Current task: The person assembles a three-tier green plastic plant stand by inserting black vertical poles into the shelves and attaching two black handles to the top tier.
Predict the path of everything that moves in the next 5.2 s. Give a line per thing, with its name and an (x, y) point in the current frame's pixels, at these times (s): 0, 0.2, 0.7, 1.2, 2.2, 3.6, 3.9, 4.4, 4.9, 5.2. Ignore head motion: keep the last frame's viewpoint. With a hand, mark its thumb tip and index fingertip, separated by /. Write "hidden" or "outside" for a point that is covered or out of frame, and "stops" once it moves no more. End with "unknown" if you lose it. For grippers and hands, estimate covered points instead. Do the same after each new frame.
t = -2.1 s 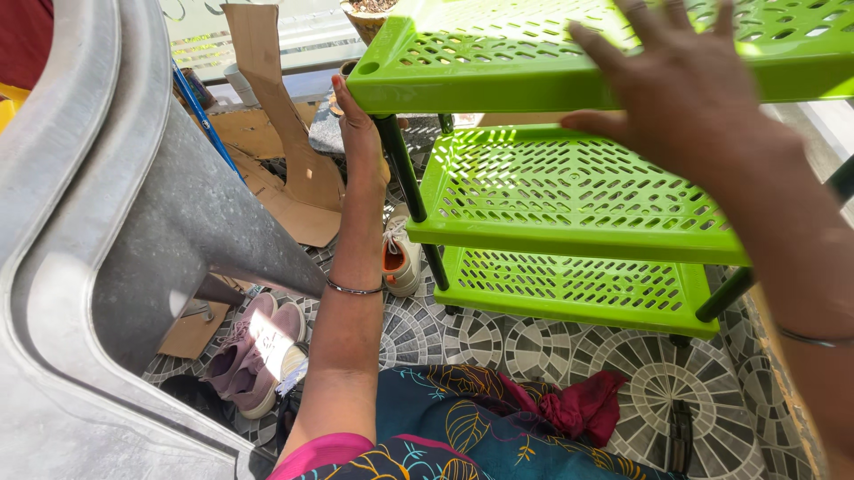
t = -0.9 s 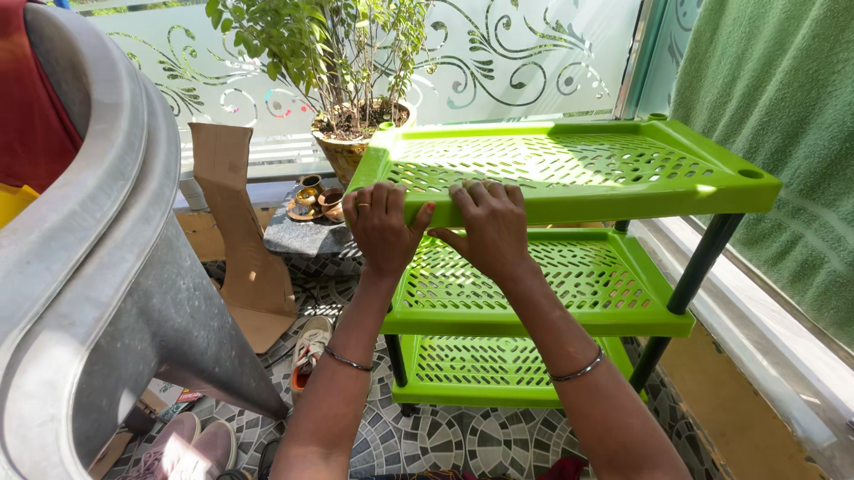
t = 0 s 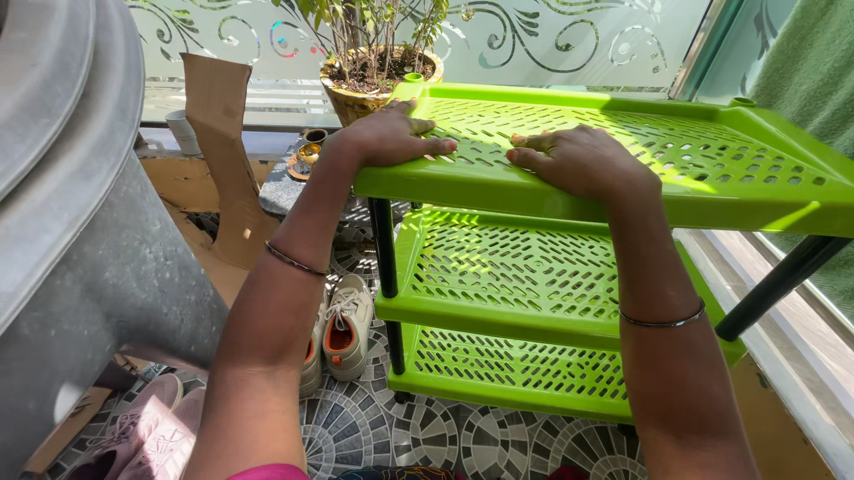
green three-tier plastic rack: (560, 240) (561, 242) (554, 246) (568, 250) (574, 252) (554, 240) (554, 231) (552, 231) (556, 236) (563, 240)
left hand: (446, 150)/(426, 125) (387, 113)/(391, 103) (392, 103)/(414, 110) (396, 103)/(419, 112) (447, 92)/(428, 90) (515, 148)/(472, 128) (540, 144)/(507, 117) (536, 145)/(503, 123) (504, 183)/(450, 155) (527, 203)/(475, 169)
right hand: (509, 159)/(513, 148) (508, 165)/(514, 155) (543, 179)/(541, 160) (567, 179)/(559, 159) (554, 155)/(567, 140) (742, 156)/(747, 140) (717, 136)/(761, 99) (708, 147)/(758, 114) (795, 134)/(789, 137) (809, 146)/(793, 144)

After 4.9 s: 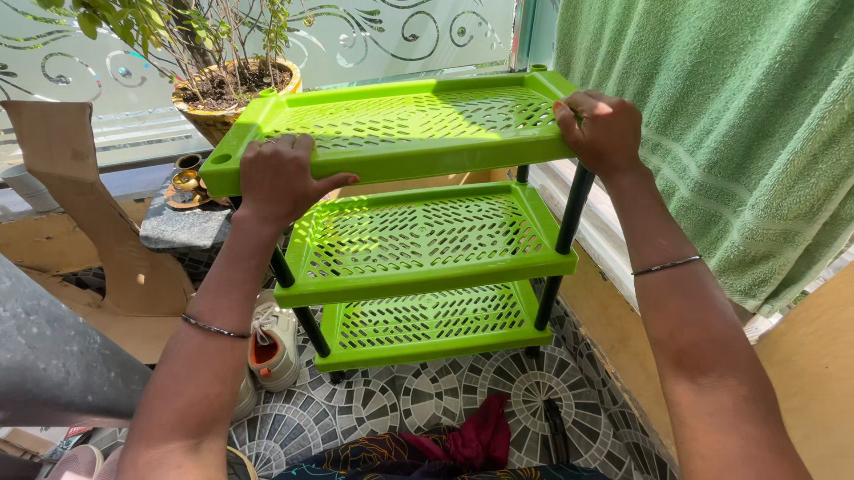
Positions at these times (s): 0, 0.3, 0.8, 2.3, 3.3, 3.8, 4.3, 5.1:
green three-tier plastic rack: (414, 213) (421, 215) (427, 212) (430, 214) (430, 220) (434, 223) (443, 232) (454, 227)
left hand: (357, 174)/(305, 158) (380, 189)/(329, 167) (411, 203)/(373, 158) (309, 147)/(285, 126) (299, 136)/(286, 119) (274, 127)/(254, 117) (244, 137)/(228, 126) (477, 204)/(454, 153)
right hand: (564, 100)/(565, 103) (577, 108)/(572, 108) (526, 113)/(541, 111) (475, 131)/(496, 114) (235, 190)/(262, 187) (212, 206)/(239, 180) (205, 215)/(235, 179) (639, 141)/(633, 131)

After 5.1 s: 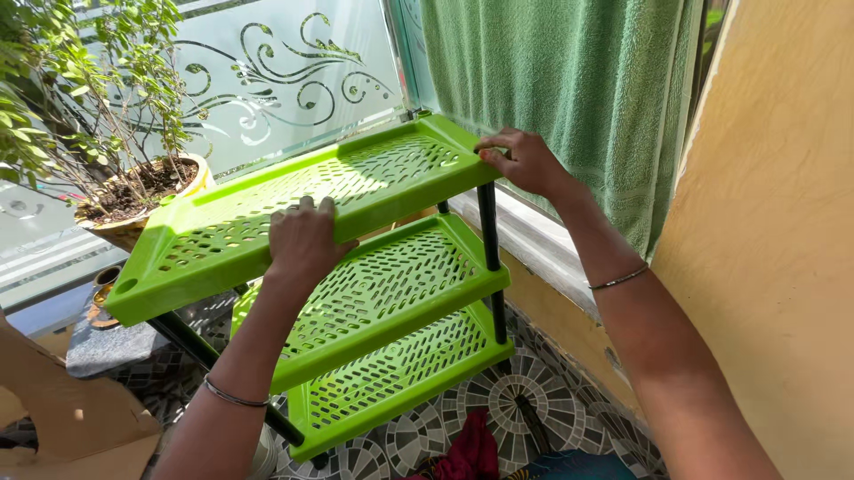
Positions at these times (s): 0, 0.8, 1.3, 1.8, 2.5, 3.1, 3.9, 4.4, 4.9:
green three-tier plastic rack: (347, 273) (326, 278) (340, 262) (347, 259) (359, 268) (406, 271) (370, 284) (355, 268) (363, 285)
left hand: (361, 247)/(329, 207) (446, 196)/(425, 169) (230, 329)/(160, 351) (250, 323)/(178, 330) (341, 304)/(286, 312) (413, 349)/(403, 340) (436, 237)/(410, 211) (415, 233)/(398, 215) (424, 237)/(414, 229)
right hand: (480, 158)/(476, 150) (440, 161)/(436, 154) (458, 160)/(442, 160) (460, 212)/(468, 175) (418, 286)/(426, 262) (486, 271)/(507, 251) (430, 214)/(412, 213) (427, 230)/(405, 228) (438, 274)/(441, 241)

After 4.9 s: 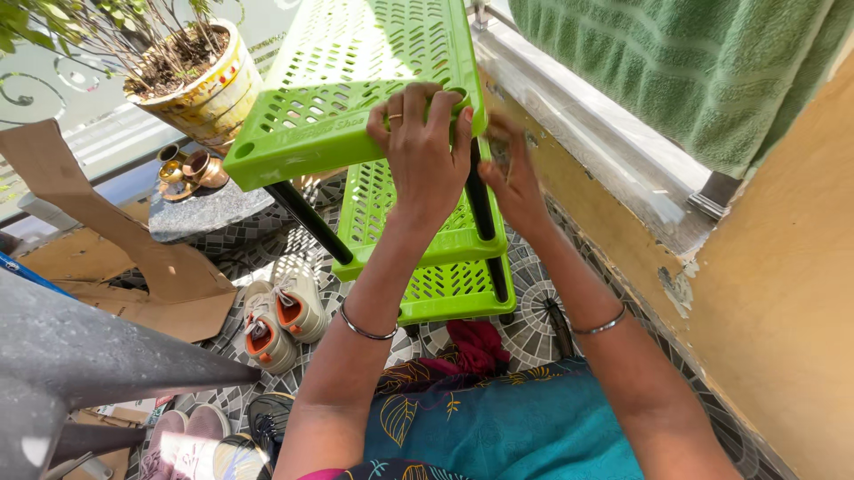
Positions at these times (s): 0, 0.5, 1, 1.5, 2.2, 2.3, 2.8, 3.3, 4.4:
green three-tier plastic rack: (394, 167) (388, 171) (370, 167) (366, 177) (371, 160) (363, 159) (376, 160) (391, 179) (364, 178)
left hand: (468, 112)/(457, 102) (331, 124)/(335, 153) (326, 249)/(280, 245) (297, 264)/(298, 276) (495, 70)/(452, 43) (495, 60)/(449, 61) (497, 81)/(459, 70) (234, 160)/(185, 143) (222, 157)/(181, 143)
right hand: (483, 162)/(493, 123) (389, 272)/(396, 229) (485, 141)/(498, 117) (467, 210)/(464, 194) (517, 16)/(526, 26) (518, 24)/(517, 26) (520, 23)/(512, 11) (538, 40)/(541, 32) (234, 200)/(218, 143)

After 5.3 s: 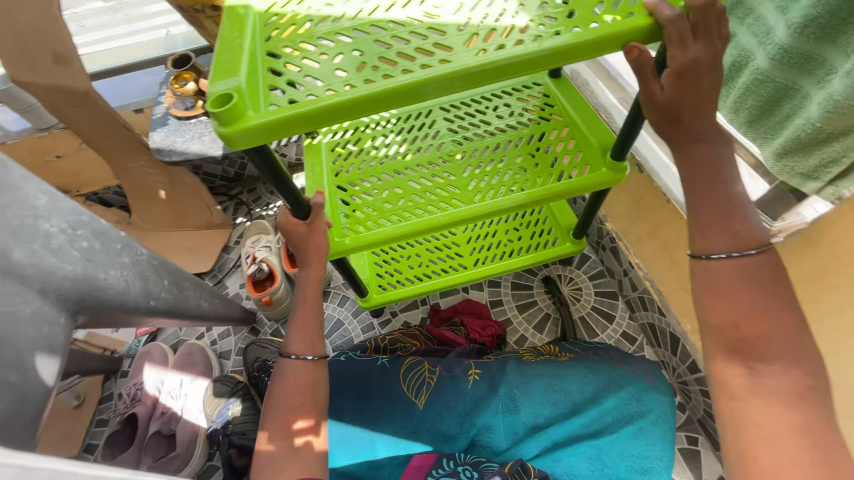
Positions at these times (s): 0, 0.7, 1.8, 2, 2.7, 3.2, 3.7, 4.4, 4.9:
green three-tier plastic rack: (447, 140) (442, 140) (440, 132) (438, 133) (436, 144) (426, 137) (431, 130) (439, 127) (431, 131)
left hand: (321, 195)/(316, 205) (311, 191)/(314, 213) (536, 46)/(532, 37) (538, 54)/(533, 44) (598, 148)/(601, 131) (551, 24)/(550, 20) (548, 19)/(544, 9) (553, 32)/(547, 18) (592, 84)/(590, 60)
right hand: (629, 55)/(666, 8) (623, 78)/(637, 107) outside outside outside outside outside outside outside

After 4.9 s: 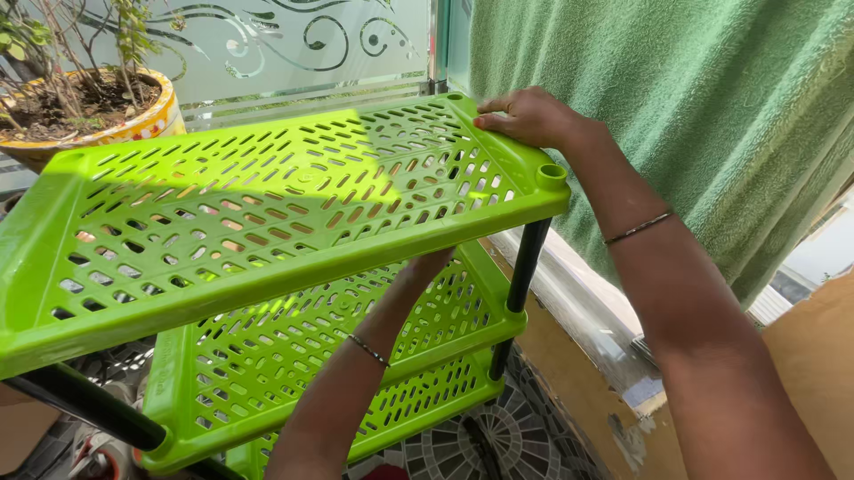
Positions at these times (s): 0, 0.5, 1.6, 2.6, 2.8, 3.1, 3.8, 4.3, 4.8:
green three-tier plastic rack: (307, 287) (298, 312) (332, 276) (315, 295) (323, 286) (330, 262) (329, 291) (239, 344) (321, 287)
left hand: (467, 235)/(462, 212) (36, 300)/outside (91, 175)/(102, 180) (138, 317)/(142, 333) (158, 310)/(154, 321) (187, 335)/(176, 343) (284, 436)/(263, 448) (110, 426)/(82, 423) (264, 369)/(236, 371)
right hand: (479, 128)/(481, 113) (438, 179)/(450, 131) (130, 197)/(130, 164) (515, 244)/(547, 194) (489, 241)/(529, 193) (468, 282)/(514, 237) (388, 329)/(451, 307) outside/(348, 441) (423, 363)/(440, 334)

